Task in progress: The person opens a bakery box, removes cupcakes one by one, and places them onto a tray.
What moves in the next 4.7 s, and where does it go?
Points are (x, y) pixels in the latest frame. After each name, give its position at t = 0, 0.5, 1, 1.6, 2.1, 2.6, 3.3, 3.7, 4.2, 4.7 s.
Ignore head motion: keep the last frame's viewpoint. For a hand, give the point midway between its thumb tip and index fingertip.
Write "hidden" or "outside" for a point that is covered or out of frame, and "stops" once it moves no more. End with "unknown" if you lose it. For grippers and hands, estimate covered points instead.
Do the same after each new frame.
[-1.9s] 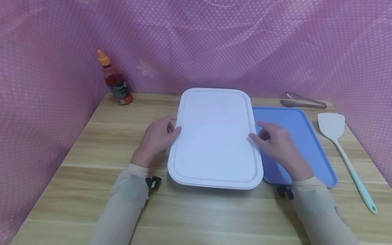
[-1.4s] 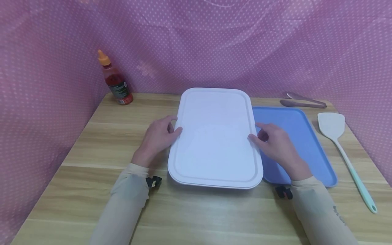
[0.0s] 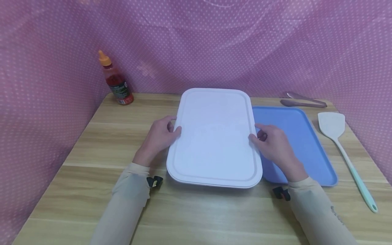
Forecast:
white rectangular box lid: (215, 136) (214, 136) (213, 131) (196, 131) (174, 135) (154, 138) (134, 143) (125, 146) (115, 148) (105, 151)
left hand: (176, 122) (176, 121) (173, 117) (154, 118) (134, 123) (113, 127) (92, 134) (84, 138) (75, 141) (67, 143)
right hand: (250, 130) (251, 129) (251, 126) (235, 125) (216, 128) (196, 130) (175, 134) (166, 137) (155, 144) (145, 151)

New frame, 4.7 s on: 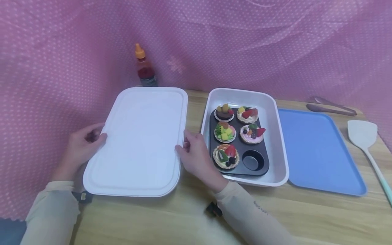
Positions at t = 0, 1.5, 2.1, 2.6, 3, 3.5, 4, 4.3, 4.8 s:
white rectangular box lid: (141, 139) (149, 143) stops
left hand: (103, 129) (114, 139) (115, 140) (114, 144) (113, 137) (126, 132) (156, 125) (178, 123) (204, 118)
right hand: (175, 142) (182, 143) (182, 145) (177, 146) (166, 150) (157, 173) (179, 170) (197, 163) (220, 155)

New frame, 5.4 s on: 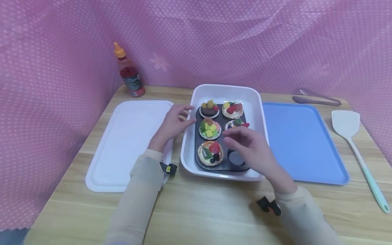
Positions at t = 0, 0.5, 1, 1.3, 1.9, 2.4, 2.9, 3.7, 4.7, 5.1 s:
right hand: (221, 138) (226, 120) (228, 111) (229, 104) (213, 102) (209, 103) (207, 104) (205, 106) stops

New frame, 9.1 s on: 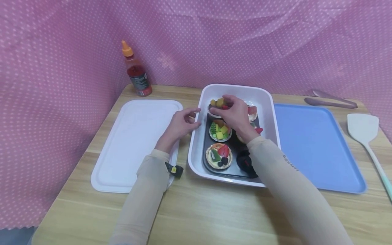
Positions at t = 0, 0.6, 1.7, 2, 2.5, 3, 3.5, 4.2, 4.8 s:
chocolate cupcake with fruit topping: (218, 108) (218, 108) (218, 109) (218, 109) (218, 109) (218, 110) (220, 105) (234, 101) (260, 89)
right hand: (214, 103) (214, 103) (213, 103) (213, 103) (214, 103) (212, 102) (216, 96) (229, 92) (258, 79)

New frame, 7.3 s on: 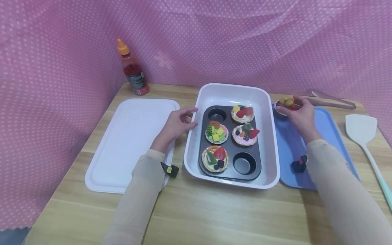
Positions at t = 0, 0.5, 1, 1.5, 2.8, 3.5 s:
right hand: (283, 100) (287, 97) (287, 88) (266, 89) (244, 103) (241, 105)

